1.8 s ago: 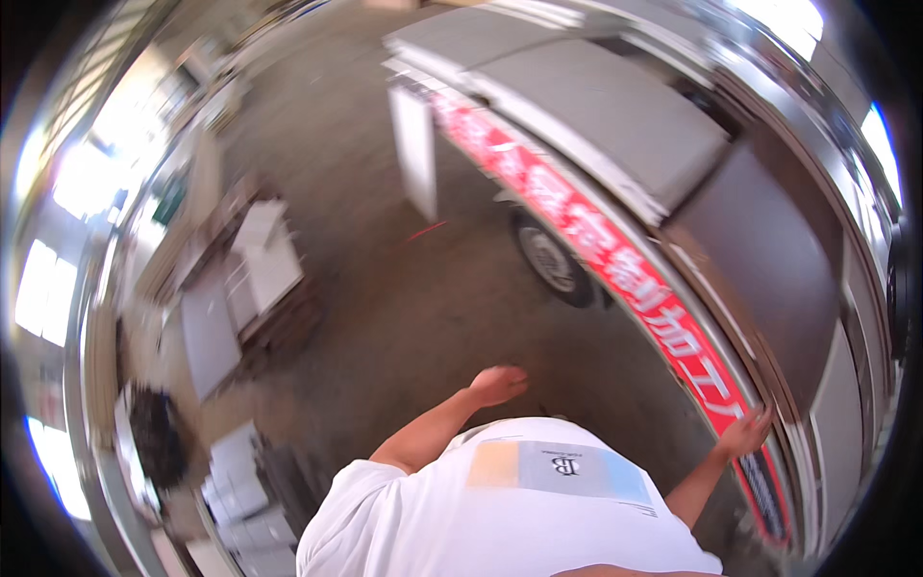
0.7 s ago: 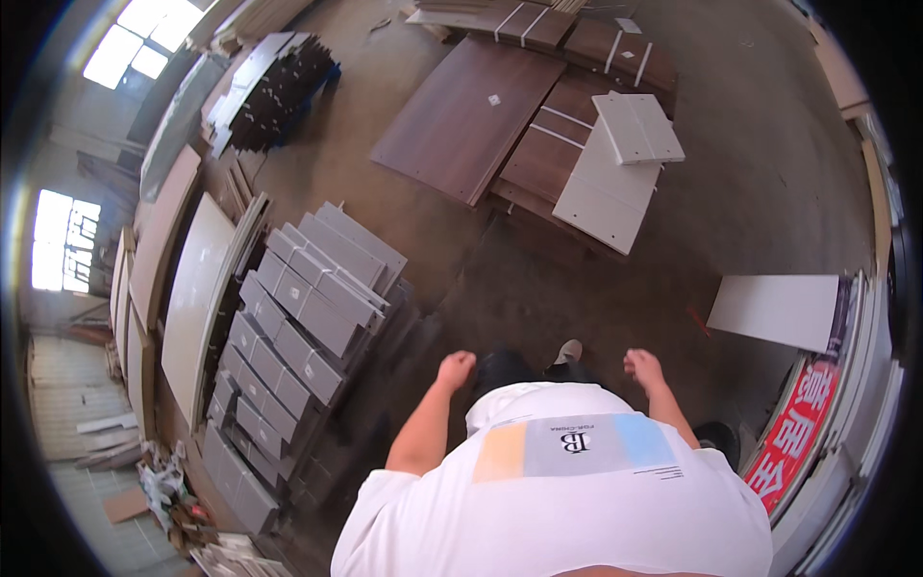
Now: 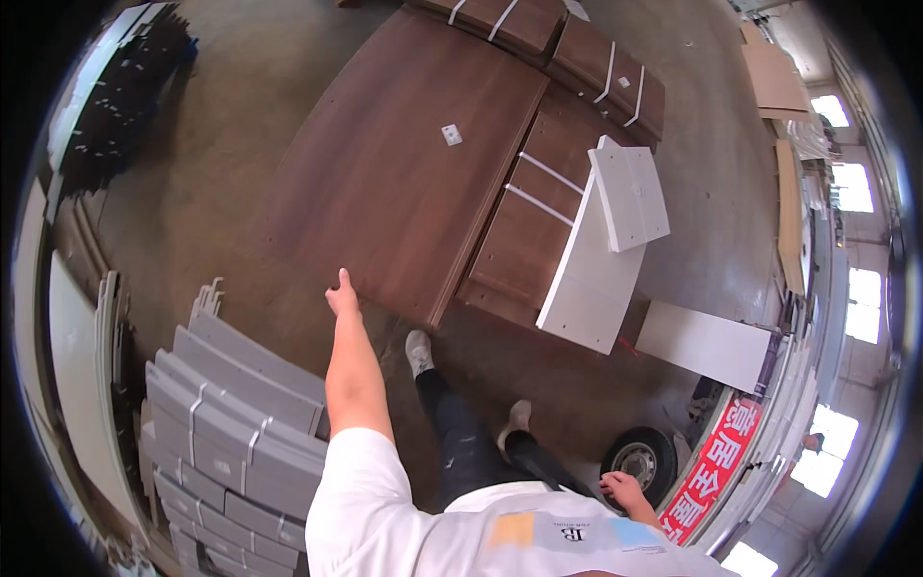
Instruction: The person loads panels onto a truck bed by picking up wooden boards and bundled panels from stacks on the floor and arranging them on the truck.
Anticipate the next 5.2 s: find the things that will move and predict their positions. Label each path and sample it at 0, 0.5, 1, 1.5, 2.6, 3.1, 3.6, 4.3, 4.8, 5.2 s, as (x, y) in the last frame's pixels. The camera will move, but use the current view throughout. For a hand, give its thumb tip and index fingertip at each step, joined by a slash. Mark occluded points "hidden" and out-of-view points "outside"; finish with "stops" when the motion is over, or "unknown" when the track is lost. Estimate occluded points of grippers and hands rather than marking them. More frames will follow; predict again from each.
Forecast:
large brown wooden boards: (408, 162) (407, 161) (419, 193) (462, 314) (681, 505) (667, 571) outside outside outside outside
left hand: (355, 269)/(347, 286) (339, 276)/(348, 292) (396, 353)/(411, 361) (330, 395)/(325, 395) (603, 439)/(595, 428) (686, 507)/(675, 506) outside/(691, 568) outside stops
right hand: (610, 478)/(606, 479) (589, 452)/(584, 453) (541, 358)/(532, 362) (597, 390)/(578, 401) outside outside outside outside stops

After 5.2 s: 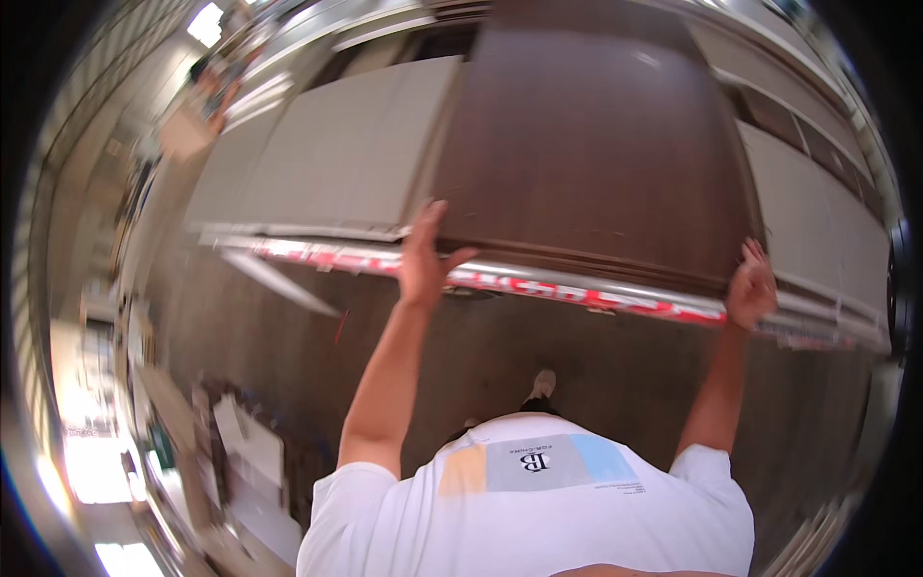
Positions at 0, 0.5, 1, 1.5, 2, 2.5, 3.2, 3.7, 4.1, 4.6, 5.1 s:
small square white panel bundle: (231, 424) (231, 424) (231, 424) (231, 424) (231, 424) (231, 424) (234, 424) (224, 407) (226, 371) (214, 286) (228, 172)
left hand: (470, 249)/(447, 203) (420, 485)/(422, 484) outside (155, 500)/(154, 495) (143, 450)/(144, 445) (148, 458)/(153, 458) (271, 452)/(277, 451) (248, 453)/(261, 447) (231, 393)/(244, 389) (181, 308)/(187, 299) (201, 233)/(205, 234)
right hand: (756, 265)/(752, 248) (580, 307)/(584, 286) (415, 439)/(425, 432) (314, 401)/(325, 400) (323, 380)/(331, 380) (262, 386)/(267, 387) (247, 411)/(255, 409) (223, 403)/(233, 401) (226, 405)/(233, 396) (248, 348)/(253, 341) (278, 223)/(281, 216)

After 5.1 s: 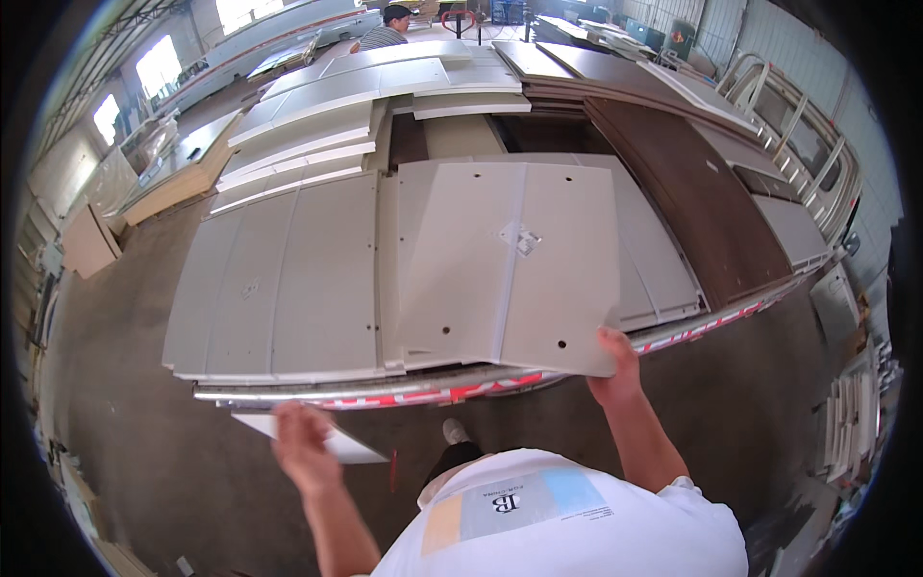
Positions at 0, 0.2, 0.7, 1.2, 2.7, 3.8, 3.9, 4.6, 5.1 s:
small square white panel bundle: (509, 260) (488, 208) (474, 147) (472, 143) (466, 125) (478, 136) (476, 139) (470, 147) (475, 147)
left hand: (293, 408)/(301, 410) (461, 330)/(462, 322) (471, 326)/(471, 323) (460, 336)/(458, 331) (435, 138)/(448, 153) (492, 232)/(493, 213) (494, 231)/(494, 213) (486, 230)/(486, 218) (486, 231)/(485, 220)
right hand: (609, 335)/(594, 328) (586, 248)/(574, 249) (536, 147)/(531, 155) (514, 144)/(526, 158) (467, 139)/(459, 135) (523, 157)/(531, 150) (522, 158)/(530, 154) (513, 159)/(518, 147) (513, 147)/(523, 135)

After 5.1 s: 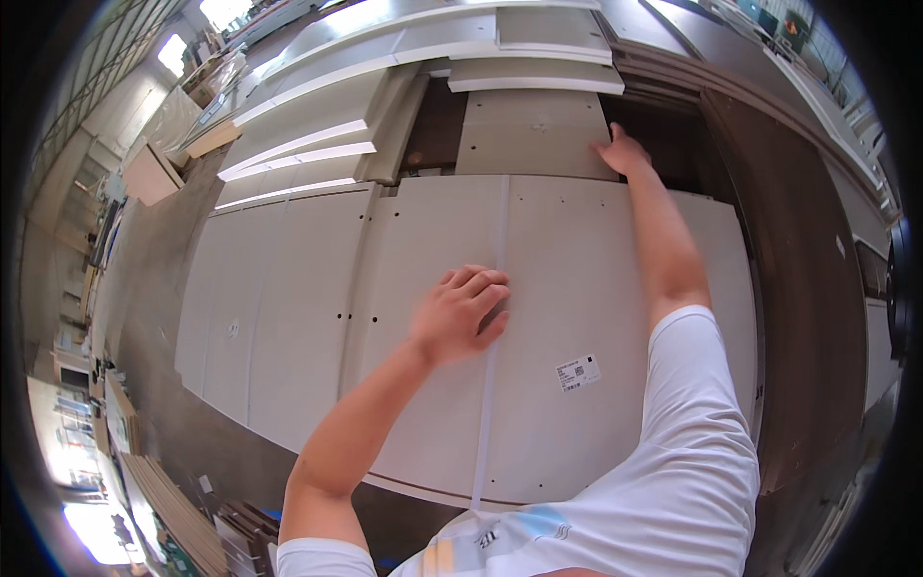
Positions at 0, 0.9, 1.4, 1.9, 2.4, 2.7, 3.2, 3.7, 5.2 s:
small square white panel bundle: (537, 134) (529, 117) stops
left hand: (501, 313)/(503, 297) (514, 439)/(517, 408) outside outside outside outside outside outside outside
right hand: (592, 143)/(610, 125) (575, 421)/(587, 388) (579, 409)/(578, 383) (505, 547)/(499, 531) outside/(513, 568) outside outside outside outside

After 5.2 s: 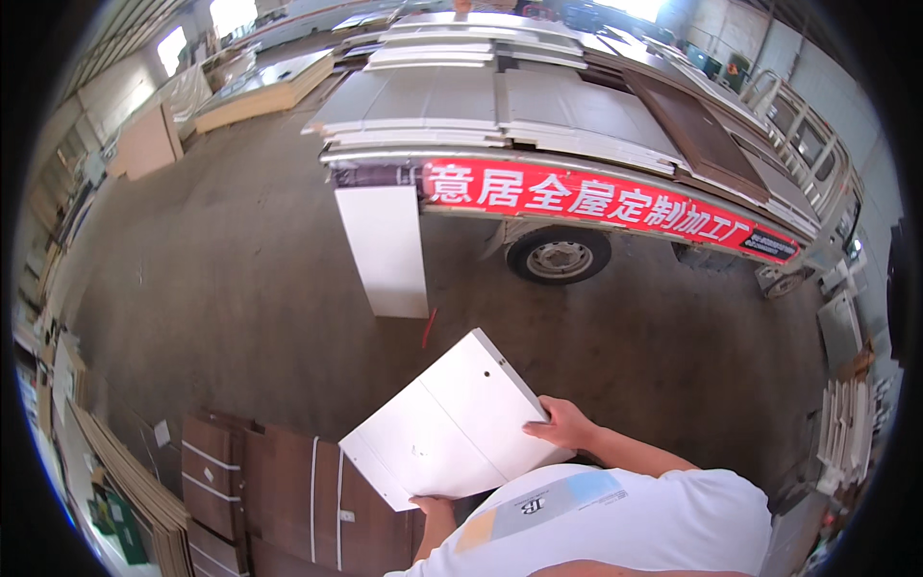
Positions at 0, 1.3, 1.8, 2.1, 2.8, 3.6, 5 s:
long white strapped panel bundle: (447, 430) (620, 145) (610, 106) (594, 94) (578, 81) (571, 75) (569, 76)
left hand: (410, 489)/(431, 479) (547, 149)/(555, 153) (558, 105)/(562, 119) (562, 103)/(554, 91) (542, 92)/(540, 78) (532, 81)/(513, 68) (519, 84)/(505, 84)
right hand: (531, 428)/(541, 417) (715, 159)/(711, 164) (680, 107)/(675, 115) (650, 107)/(650, 102) (631, 108)/(631, 99) (628, 99)/(641, 92) (634, 106)/(649, 110)

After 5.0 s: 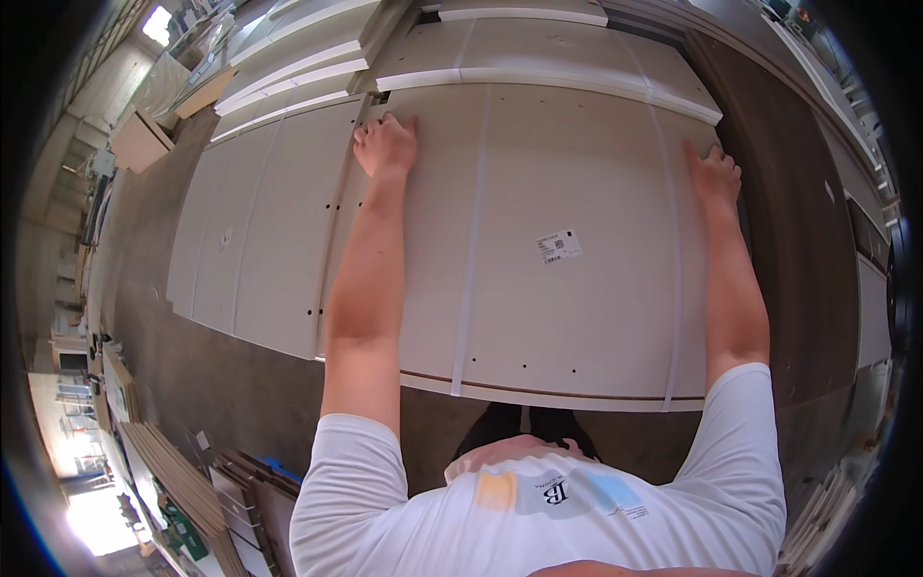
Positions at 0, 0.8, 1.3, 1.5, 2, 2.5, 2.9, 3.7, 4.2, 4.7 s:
large wide white strapped panel bundle: (548, 231) (547, 239) (547, 239) (547, 239) (547, 239) (547, 239) (547, 239) (526, 270) (536, 272) (529, 277)
left hand: (418, 119)/(394, 122) (418, 145)/(391, 135) (429, 119)/(407, 110) (441, 109)/(418, 87) (457, 84)/(436, 67) (452, 73)/(441, 59) (443, 97)/(430, 79) (429, 109)/(420, 113) (434, 109)/(429, 113) (438, 107)/(429, 110)
right hand: (690, 143)/(723, 146) (677, 162)/(707, 149) (682, 141)/(708, 131) (672, 135)/(697, 120) (667, 118)/(694, 110) (664, 121)/(695, 111) (670, 139)/(701, 124) (685, 133)/(696, 136) (695, 142)/(697, 147) (698, 150)/(699, 153)

